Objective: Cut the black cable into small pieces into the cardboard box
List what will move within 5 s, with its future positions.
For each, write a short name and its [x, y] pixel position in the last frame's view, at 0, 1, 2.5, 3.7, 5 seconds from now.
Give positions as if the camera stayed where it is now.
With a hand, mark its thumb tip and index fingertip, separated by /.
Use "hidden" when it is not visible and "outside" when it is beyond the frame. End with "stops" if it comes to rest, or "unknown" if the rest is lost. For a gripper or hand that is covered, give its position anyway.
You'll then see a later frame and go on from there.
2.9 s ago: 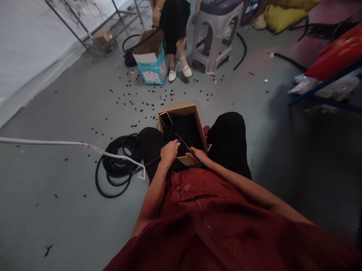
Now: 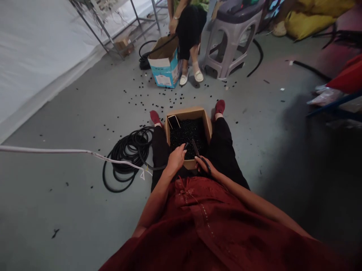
left hand: [185, 151]/[186, 145] [189, 158]/[190, 155] [187, 148]/[189, 148] [181, 145]/[182, 140] [185, 146]/[187, 146]
right hand: [195, 157]/[196, 162] [199, 152]/[196, 156] [193, 160]/[192, 157] [189, 159]/[191, 152] unknown

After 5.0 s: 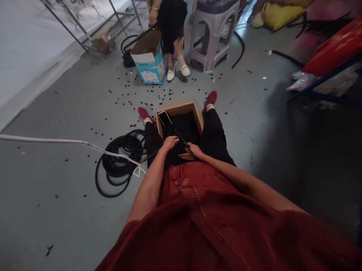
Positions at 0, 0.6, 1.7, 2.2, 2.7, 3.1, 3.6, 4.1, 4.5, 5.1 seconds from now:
left hand: [178, 140]/[180, 140] [171, 140]/[172, 137] [175, 143]/[177, 142] [175, 142]/[175, 146] [172, 139]/[174, 142] [171, 138]/[172, 135] [174, 140]/[176, 139] [175, 143]/[176, 140] [176, 140]/[176, 137] [174, 141]/[175, 140]

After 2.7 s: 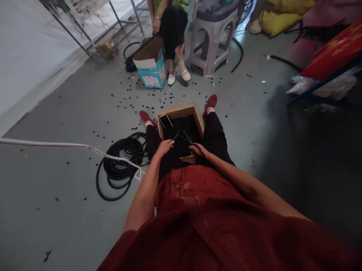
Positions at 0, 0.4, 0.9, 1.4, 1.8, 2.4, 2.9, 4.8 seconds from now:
left hand: [173, 142]/[175, 144] [173, 141]/[174, 138] [175, 143]/[178, 142] [176, 146]/[177, 143] [177, 143]/[178, 140] [175, 144]/[177, 143] [172, 137]/[173, 134] [176, 144]/[178, 141]

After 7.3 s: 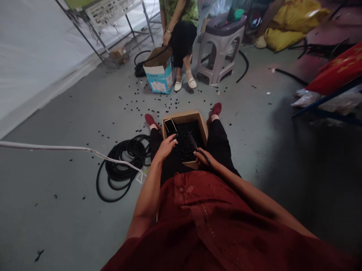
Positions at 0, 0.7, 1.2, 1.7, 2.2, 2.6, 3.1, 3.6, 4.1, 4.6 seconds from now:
left hand: [176, 141]/[177, 135] [186, 148]/[186, 142] [185, 145]/[186, 140] [183, 147]/[184, 142] [184, 148]/[186, 145] [181, 149]/[183, 145] [181, 147]/[182, 143] [183, 148]/[185, 143] [182, 149]/[184, 151] [182, 149]/[182, 154]
right hand: [194, 153]/[196, 155] [195, 154]/[196, 150] [192, 158]/[193, 151] [192, 160]/[193, 151] [194, 158]/[194, 158] [194, 157]/[195, 158] [191, 160]/[193, 153] [189, 159]/[192, 153] [194, 156]/[194, 156] [194, 157]/[194, 157]

